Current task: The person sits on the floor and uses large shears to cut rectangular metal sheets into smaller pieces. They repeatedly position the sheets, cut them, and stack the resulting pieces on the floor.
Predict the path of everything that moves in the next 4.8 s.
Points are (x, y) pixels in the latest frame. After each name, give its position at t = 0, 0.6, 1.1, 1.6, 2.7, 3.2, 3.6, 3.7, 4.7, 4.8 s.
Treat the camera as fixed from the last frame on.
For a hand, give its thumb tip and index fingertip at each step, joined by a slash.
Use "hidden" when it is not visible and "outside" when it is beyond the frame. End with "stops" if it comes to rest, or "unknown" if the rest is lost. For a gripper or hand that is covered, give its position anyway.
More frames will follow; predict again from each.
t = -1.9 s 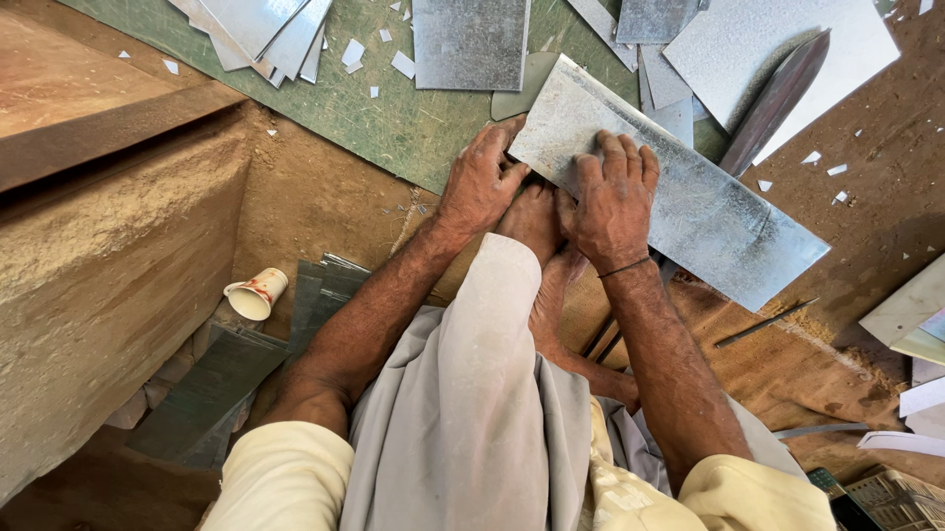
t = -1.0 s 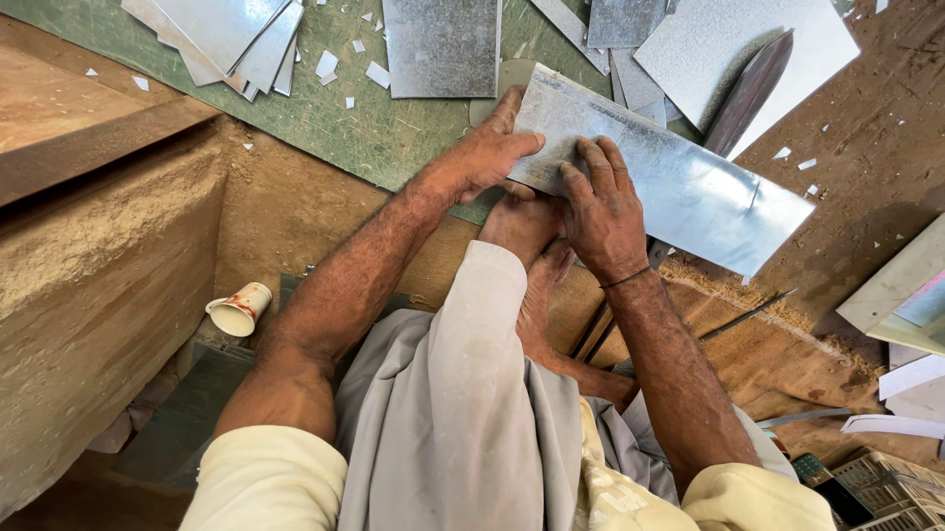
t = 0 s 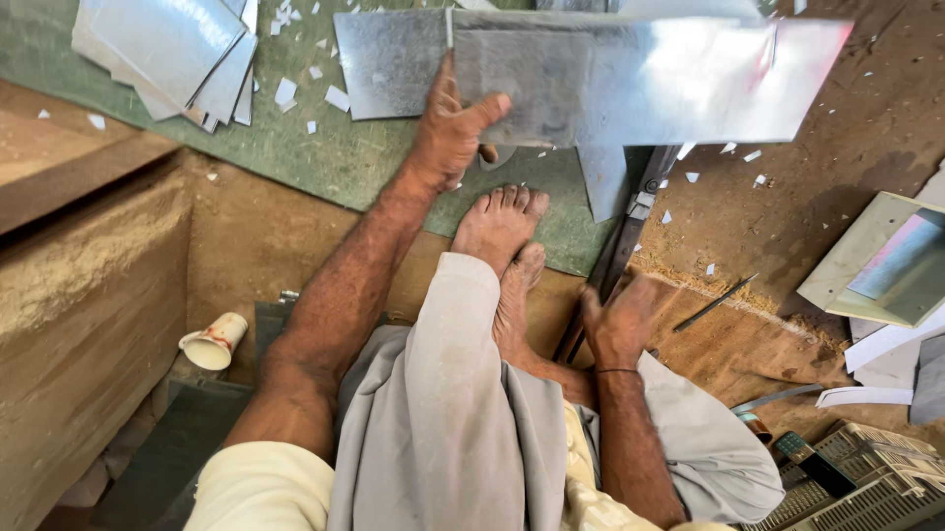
long rectangular metal sheet: (650, 80) (527, 3) (552, 3) (576, 3) outside (654, 7) (668, 12) outside stops
large dark metal shears: (642, 204) (634, 205) (572, 184) (573, 176) (559, 144) (570, 143) (574, 154) (600, 155) (606, 207) (602, 126)
small square metal piece: hidden hidden hidden hidden hidden hidden hidden (521, 64) (558, 116) (534, 75)
left hand: (502, 101)/(460, 41) outside unknown
right hand: (580, 284)/(631, 266) (620, 301)/(626, 296) (578, 326)/(590, 342) (583, 348)/(580, 309) (577, 292)/(583, 291) (576, 294)/(587, 298) (568, 294)/(580, 301) (587, 293)/(604, 298) (581, 245)/(624, 218) (586, 278)/(634, 253)

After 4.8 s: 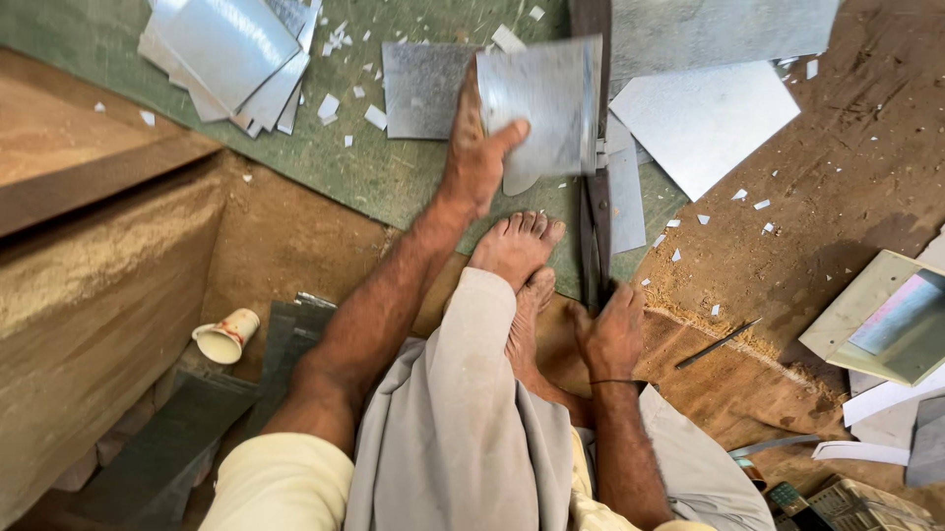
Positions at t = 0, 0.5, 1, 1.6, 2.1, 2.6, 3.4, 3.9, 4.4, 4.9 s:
long rectangular metal sheet: (721, 32) (721, 32) (721, 32) (721, 32) (721, 32) (721, 32) (721, 32) (721, 32) outside (671, 140)
large dark metal shears: (596, 153) (574, 167) (567, 150) (569, 148) (570, 155) (583, 158) (583, 200) stops
small square metal piece: (539, 109) (508, 26) (517, 9) (531, 23) (524, 38) (532, 54) (418, 96) (352, 93) (380, 105) (539, 106)
left hand: (525, 133)/(488, 56) (488, 2)/outside outside/(479, 4) (506, 5)/(498, 28) (497, 25)/(475, 14) (522, 52)/outside (406, 107)/(388, 84) (345, 125)/(321, 81) (362, 132)/(354, 85) (495, 106)/(474, 51)
right hand: (574, 300)/(619, 280) (569, 325)/(576, 335) (567, 333)/(572, 292) (568, 314)/(580, 301) (577, 302)/(584, 311) (578, 306)/(587, 311) (632, 275)/(656, 267) (701, 65)/(797, 16) (651, 31)/outside (747, 136)/(752, 123)

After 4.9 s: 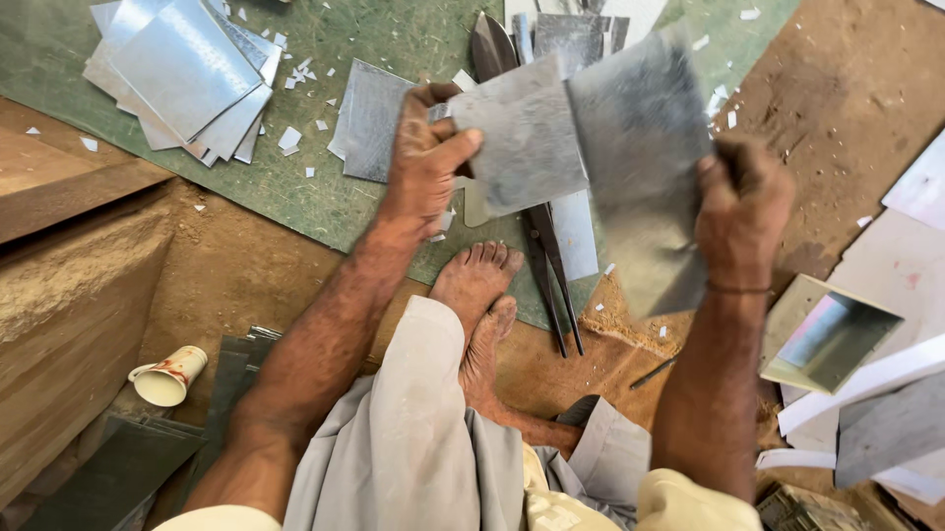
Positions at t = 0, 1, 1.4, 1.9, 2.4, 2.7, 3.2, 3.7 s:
long rectangular metal sheet: (647, 170) outside outside outside hidden hidden hidden hidden
small square metal piece: (520, 136) outside outside outside outside outside hidden hidden
left hand: (478, 135)/(456, 83) outside outside outside outside unknown
right hand: (712, 162)/(716, 150) outside outside outside outside outside outside unknown

